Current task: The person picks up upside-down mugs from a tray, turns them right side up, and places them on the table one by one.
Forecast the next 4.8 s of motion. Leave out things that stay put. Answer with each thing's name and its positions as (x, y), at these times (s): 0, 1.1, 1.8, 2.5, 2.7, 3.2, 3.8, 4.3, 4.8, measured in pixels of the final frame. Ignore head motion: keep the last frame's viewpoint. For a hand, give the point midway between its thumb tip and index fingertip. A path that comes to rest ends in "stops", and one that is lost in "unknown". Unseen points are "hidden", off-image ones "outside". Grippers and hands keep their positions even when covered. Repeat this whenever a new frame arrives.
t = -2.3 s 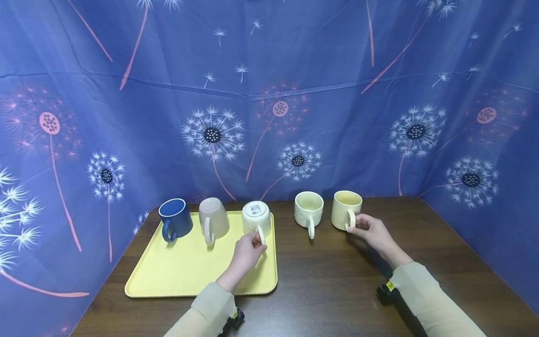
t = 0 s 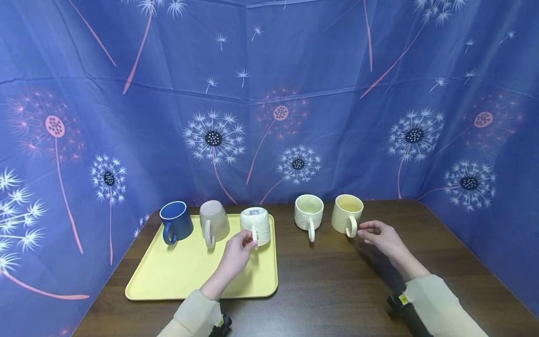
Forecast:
white embossed mug: (255, 227) (258, 232) (263, 237) (271, 242) (276, 244) (287, 251) (297, 263) (300, 271) (302, 278)
left hand: (260, 244) (260, 240) (264, 244) (271, 250) (274, 253) (284, 260) (295, 271) (299, 277) (300, 278)
right hand: (366, 231) (354, 234) (346, 234) (330, 234) (324, 234) (311, 241) (301, 252) (301, 260) (303, 265)

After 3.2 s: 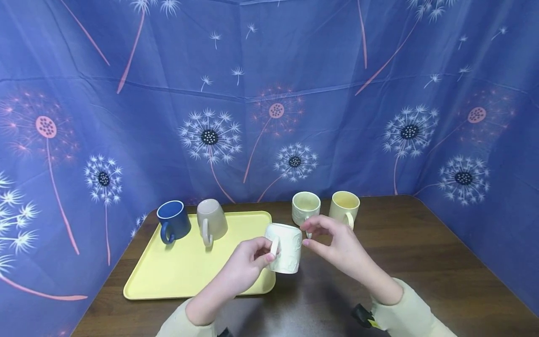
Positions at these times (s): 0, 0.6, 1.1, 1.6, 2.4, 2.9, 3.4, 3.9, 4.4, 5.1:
white embossed mug: (284, 248) (294, 260) (298, 268) (300, 275) (302, 279) (303, 281) (303, 281) (299, 283) (295, 285) (288, 288)
left hand: (282, 257) (293, 268) (297, 274) (297, 275) (299, 264) (297, 266) (294, 260) (294, 260) (295, 259) (299, 263)
right hand: (308, 238) (299, 249) (298, 257) (300, 262) (304, 260) (308, 259) (311, 259) (309, 262) (310, 265) (311, 272)

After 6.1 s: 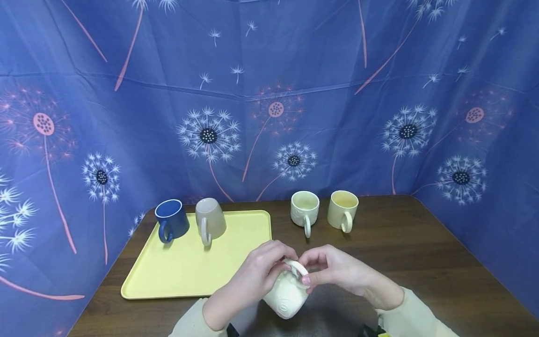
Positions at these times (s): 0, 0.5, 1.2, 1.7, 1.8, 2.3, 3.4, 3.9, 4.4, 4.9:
white embossed mug: (286, 291) (288, 291) (294, 279) (303, 263) (304, 261) (319, 253) (359, 219) (375, 207) (380, 203) (381, 202)
left hand: (299, 266) (300, 267) (306, 258) (291, 248) (287, 246) (264, 235) (219, 219) (213, 219) (209, 224) (205, 231)
right hand: (305, 281) (308, 287) (315, 285) (328, 275) (331, 275) (347, 269) (384, 239) (395, 229) (396, 223) (390, 221)

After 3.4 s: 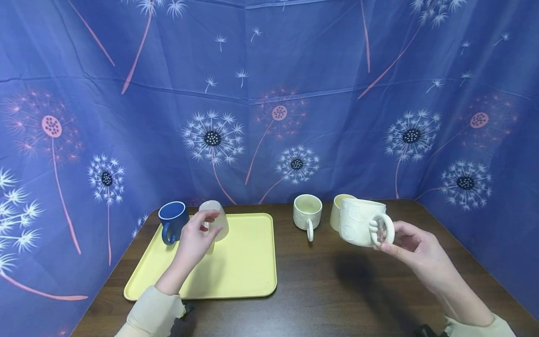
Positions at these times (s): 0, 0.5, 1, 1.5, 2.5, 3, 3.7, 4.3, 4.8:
white embossed mug: (363, 223) (379, 211) (384, 207) (385, 206) (383, 208) (383, 209) (385, 211) stops
left hand: (223, 221) (216, 221) (212, 226) (208, 233) (212, 248) (211, 247) (211, 247) (212, 241) (213, 237)
right hand: (388, 243) (400, 233) (399, 227) (394, 225) (390, 224) (390, 227) (392, 237) (392, 244) (393, 244)

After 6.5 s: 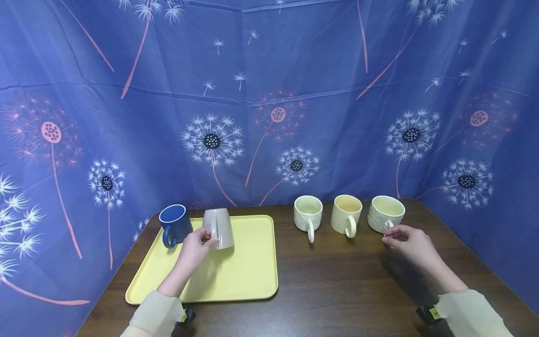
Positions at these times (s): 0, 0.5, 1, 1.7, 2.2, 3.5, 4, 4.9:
taupe mug: (218, 228) (225, 230) (231, 231) (241, 235) (253, 241) (283, 266) (291, 276) (296, 295)
left hand: (218, 241) (225, 241) (230, 243) (239, 250) (251, 258) (279, 281) (286, 291) (290, 297)
right hand: (391, 238) (384, 235) (373, 233) (361, 235) (346, 239) (298, 256) (296, 269) (302, 282)

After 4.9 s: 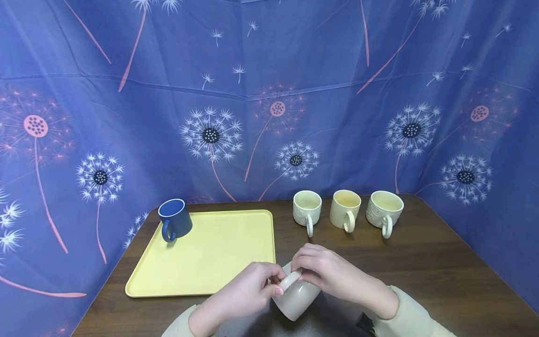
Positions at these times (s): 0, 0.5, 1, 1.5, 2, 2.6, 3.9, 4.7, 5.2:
taupe mug: (296, 291) (296, 292) (296, 291) (297, 286) (294, 284) (291, 285) (286, 295) (288, 287) (291, 277)
left hand: (290, 293) (291, 289) (291, 278) (291, 271) (291, 267) (292, 267) (303, 275) (305, 275) (288, 264)
right hand: (302, 279) (303, 279) (304, 279) (308, 274) (306, 272) (308, 275) (303, 291) (305, 294) (311, 293)

